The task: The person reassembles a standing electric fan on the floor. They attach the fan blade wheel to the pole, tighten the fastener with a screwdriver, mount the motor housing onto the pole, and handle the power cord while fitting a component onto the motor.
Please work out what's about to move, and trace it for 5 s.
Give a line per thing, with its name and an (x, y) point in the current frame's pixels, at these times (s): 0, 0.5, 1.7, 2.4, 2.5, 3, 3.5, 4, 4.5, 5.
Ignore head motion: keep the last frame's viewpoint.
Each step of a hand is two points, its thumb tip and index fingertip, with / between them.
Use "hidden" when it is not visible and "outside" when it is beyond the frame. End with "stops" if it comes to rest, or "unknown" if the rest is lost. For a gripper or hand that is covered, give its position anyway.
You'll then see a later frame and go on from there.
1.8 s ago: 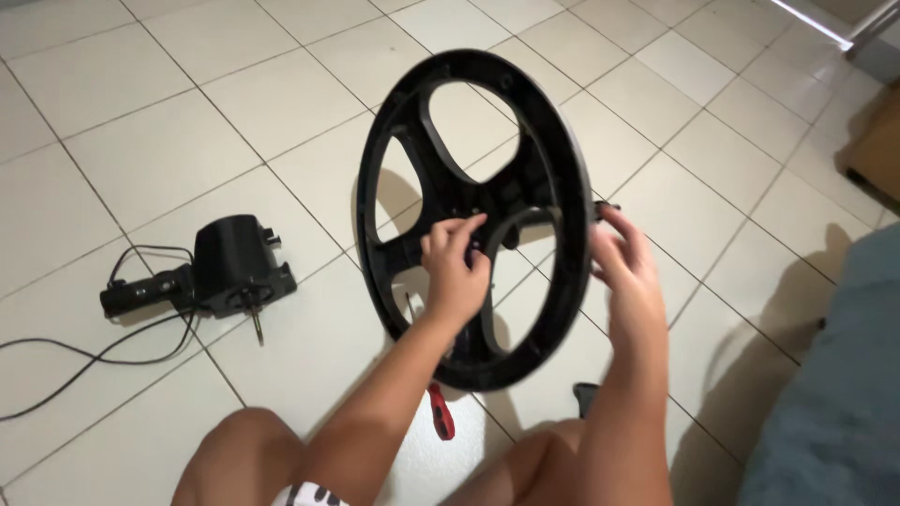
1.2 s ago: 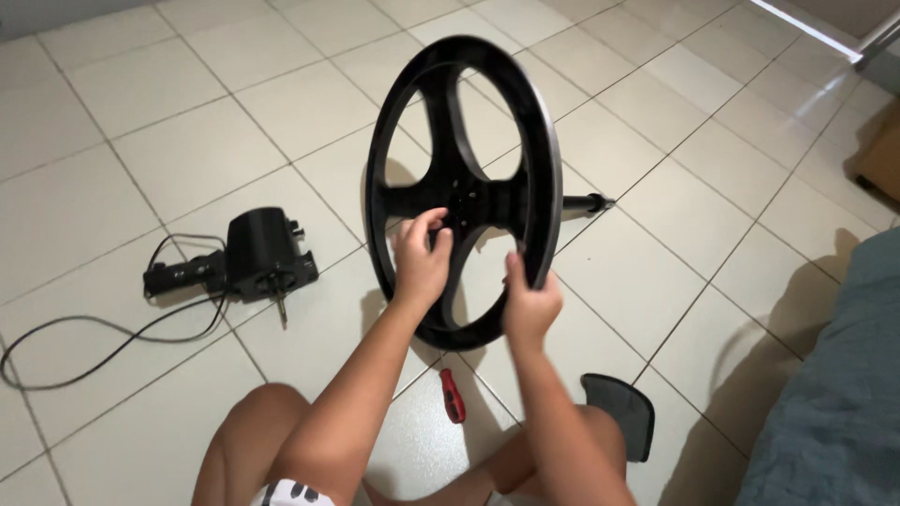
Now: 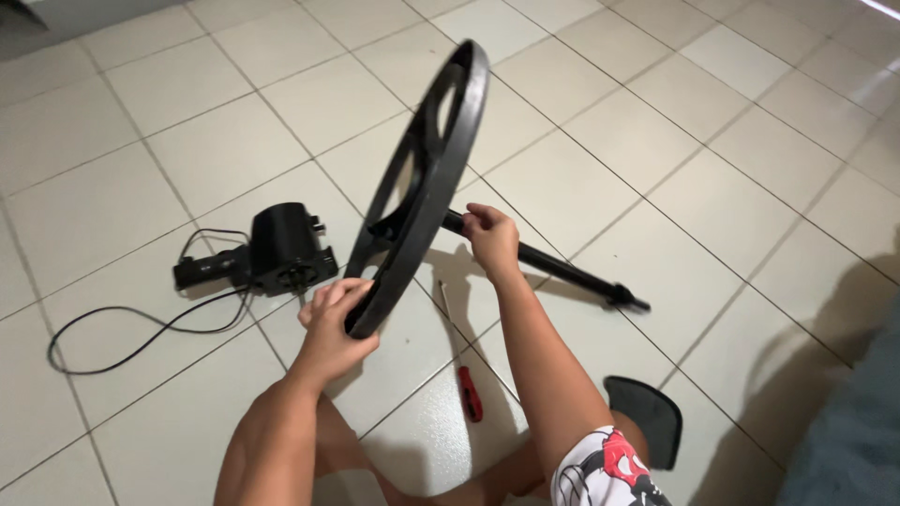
black round fan base with pole: (419, 208) (414, 208) (460, 204) (451, 205) (443, 207) (423, 211) (412, 213) stops
left hand: (375, 336)/(374, 284) (449, 317)/(466, 282) (475, 324)/(500, 302) (465, 329)/(489, 301) (464, 328)/(484, 300) (443, 318)/(454, 289) (424, 325)/(439, 296) stops
right hand: (467, 213)/(469, 204) (449, 209)/(451, 203) (501, 213)/(495, 204) (488, 213)/(491, 194) (475, 206)/(475, 195) (460, 211)/(460, 205) (447, 214)/(446, 214) (455, 210)/(447, 214) (451, 216)/(448, 213) (447, 218)/(448, 209)

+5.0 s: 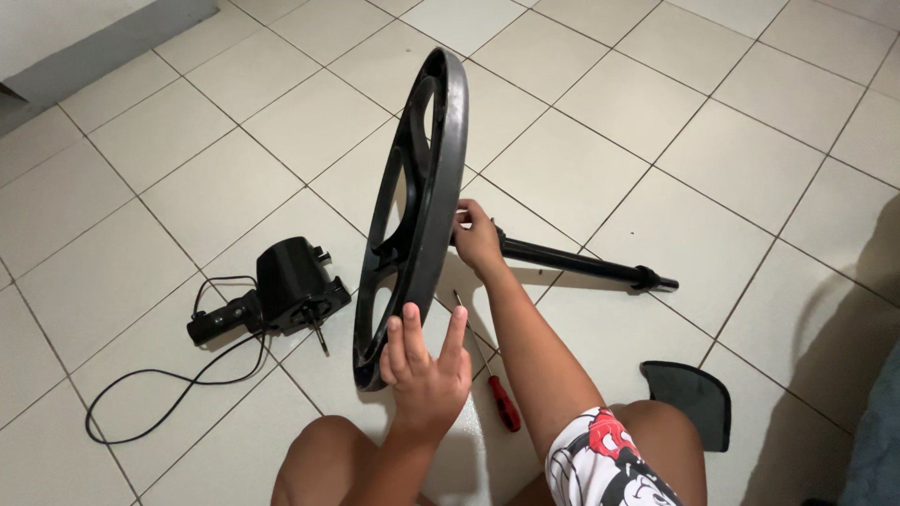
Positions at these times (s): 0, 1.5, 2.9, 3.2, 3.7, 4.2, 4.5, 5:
black round fan base with pole: (415, 225) (412, 229) (410, 229) (411, 226) (445, 219) (457, 215) (403, 217) (443, 219)
left hand: (448, 338)/(460, 309) (447, 337)/(455, 308) (449, 320)/(449, 271) (452, 332)/(450, 284) (478, 335)/(475, 292) (498, 351)/(501, 297) (424, 366)/(433, 369) (449, 336)/(431, 303)
right hand: (450, 218)/(449, 209) (448, 213)/(447, 213) (441, 226)/(443, 217) (449, 216)/(448, 213) (488, 208)/(480, 204) (510, 204)/(518, 189) (508, 302)/(511, 306) (435, 341)/(436, 332)

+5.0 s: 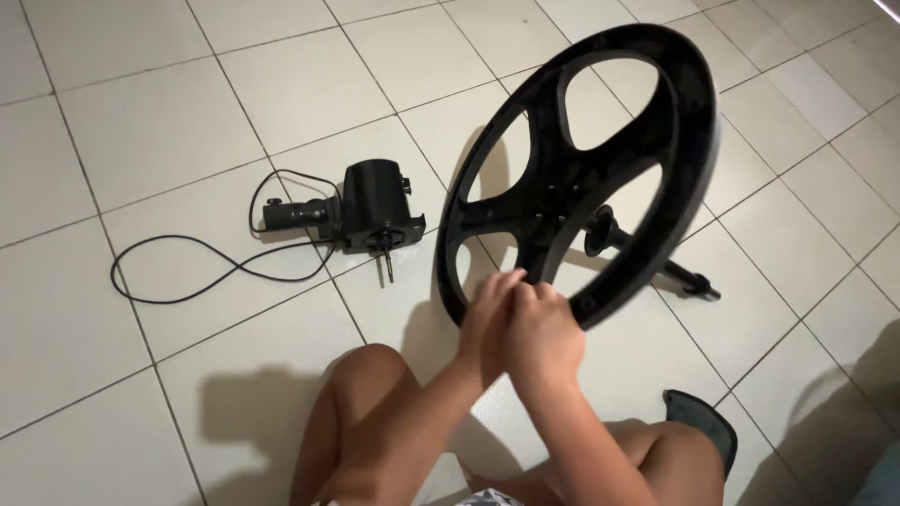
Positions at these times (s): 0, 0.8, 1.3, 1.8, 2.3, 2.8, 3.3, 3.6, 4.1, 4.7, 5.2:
black round fan base with pole: (565, 197) (562, 210) (556, 198) (555, 188) (555, 190) (558, 189) (553, 189) (541, 189) (544, 189) (554, 188) (557, 188)
left hand: (527, 307)/(521, 270) (549, 321)/(531, 272) (670, 336)/(700, 321) (647, 293)/(674, 270) (642, 288)/(666, 268) (638, 288)/(663, 267) (627, 288)/(651, 265) stops
right hand: (518, 307)/(520, 299) (527, 311)/(528, 299) (610, 212)/(601, 203) (565, 191)/(554, 186) (562, 189)/(550, 186) (561, 183)/(549, 182) (558, 174)/(545, 175) (552, 176)/(538, 175) (555, 177)/(539, 181) (564, 165)/(550, 166) (564, 168)/(551, 167)

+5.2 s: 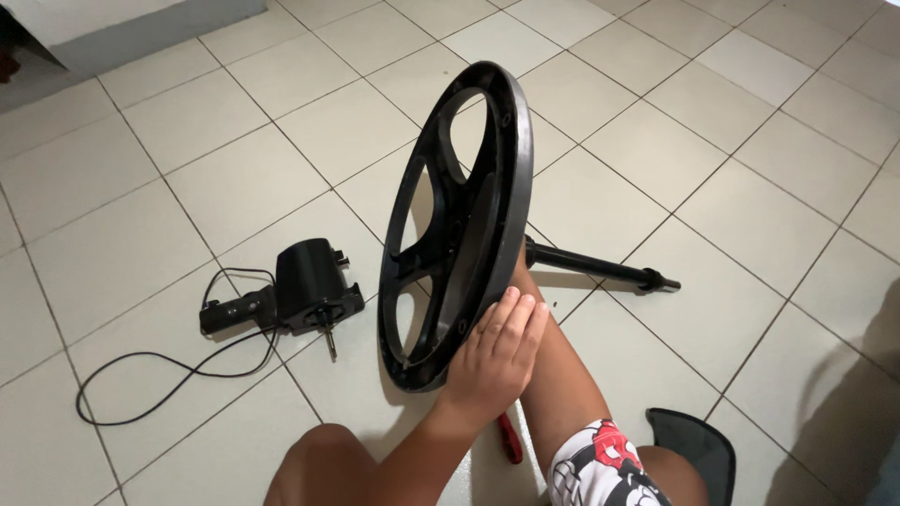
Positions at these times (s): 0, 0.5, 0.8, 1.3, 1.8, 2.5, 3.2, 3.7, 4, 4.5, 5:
black round fan base with pole: (458, 236) (456, 237) (455, 235) (454, 235) (448, 234) (443, 237) (445, 236) (441, 235) (442, 236) (439, 227) (469, 195)
left hand: (526, 328)/(539, 301) (522, 326)/(535, 300) (520, 327)/(534, 301) (519, 326)/(532, 298) (509, 320)/(522, 291) (504, 325)/(516, 298) (506, 325)/(519, 298) (498, 326)/(513, 299) (488, 320)/(513, 297) (452, 305)/(485, 276) (419, 353)/(374, 328)
right hand: (477, 209)/(466, 211) (482, 214)/(469, 219) (483, 210)/(471, 217) (480, 212)/(468, 219) (477, 216)/(472, 216) (475, 215)/(473, 221) (479, 214)/(474, 219) (476, 214)/(475, 217) (488, 231)/(491, 233) (485, 208)/(473, 212) (499, 161)/(505, 166)

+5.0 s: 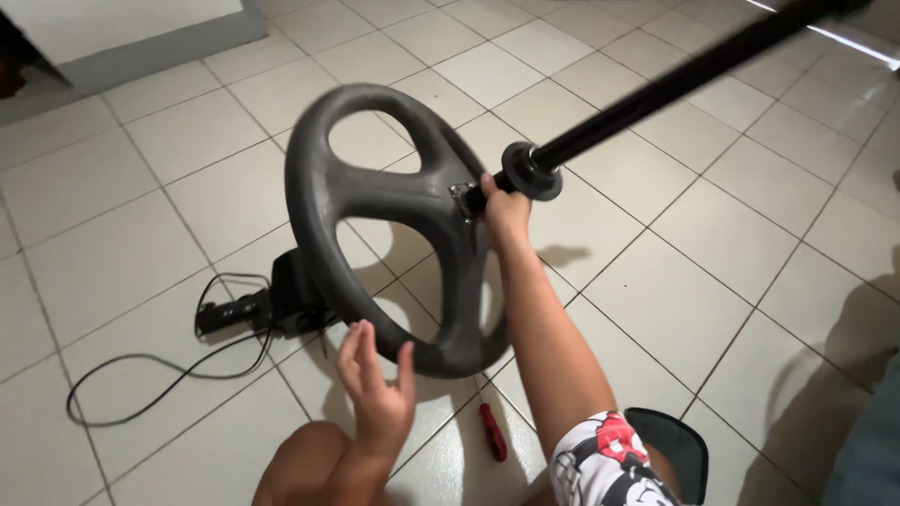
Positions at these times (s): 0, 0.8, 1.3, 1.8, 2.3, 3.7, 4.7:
black round fan base with pole: (457, 204) (458, 302) (490, 303) (480, 301) (479, 299) (472, 340) (473, 340)
red-handled screwdriver: (491, 424) (491, 424) (491, 424) (493, 435) (496, 446) (564, 307) (535, 310)
left hand: (410, 344)/(369, 318) (481, 259)/(428, 182) (521, 233)/(498, 213) (490, 230)/(467, 220) (484, 207)/(456, 198) (507, 285)/(492, 253) (510, 288)/(497, 254)
right hand: (485, 172)/(491, 178) (458, 268)/(456, 257) (486, 278)/(499, 257) (490, 438)/(486, 440) (494, 461)/(506, 438) (561, 303)/(578, 276) (530, 306)/(544, 281)

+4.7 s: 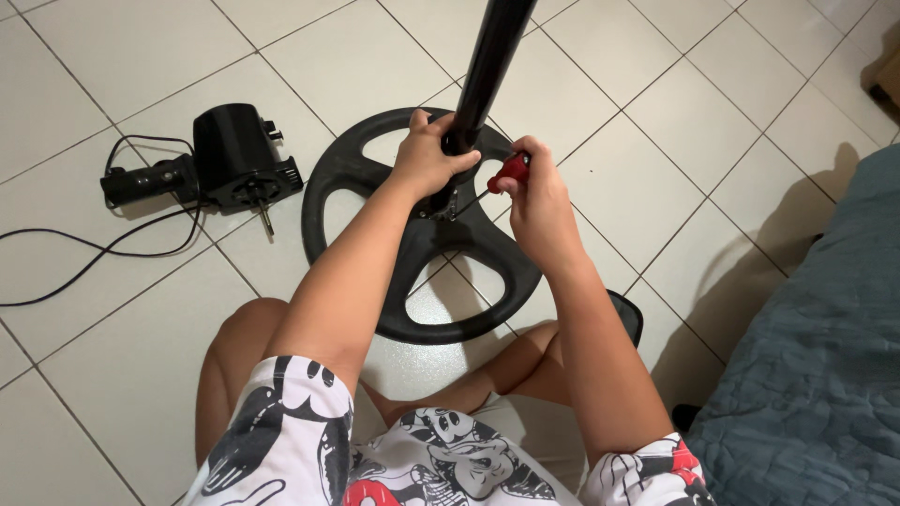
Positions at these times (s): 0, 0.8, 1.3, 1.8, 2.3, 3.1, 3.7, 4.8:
red-handled screwdriver: (506, 176) (501, 177) (482, 192) (466, 205) (509, 175) (480, 174) (475, 173) (500, 168)
right hand: (500, 173)/(517, 145) (494, 175)/(507, 148) (487, 196)/(483, 165) (452, 210)/(458, 193) (501, 150)/(520, 155) (482, 143)/(480, 159) (480, 129)/(475, 148) (505, 109)/(485, 134)

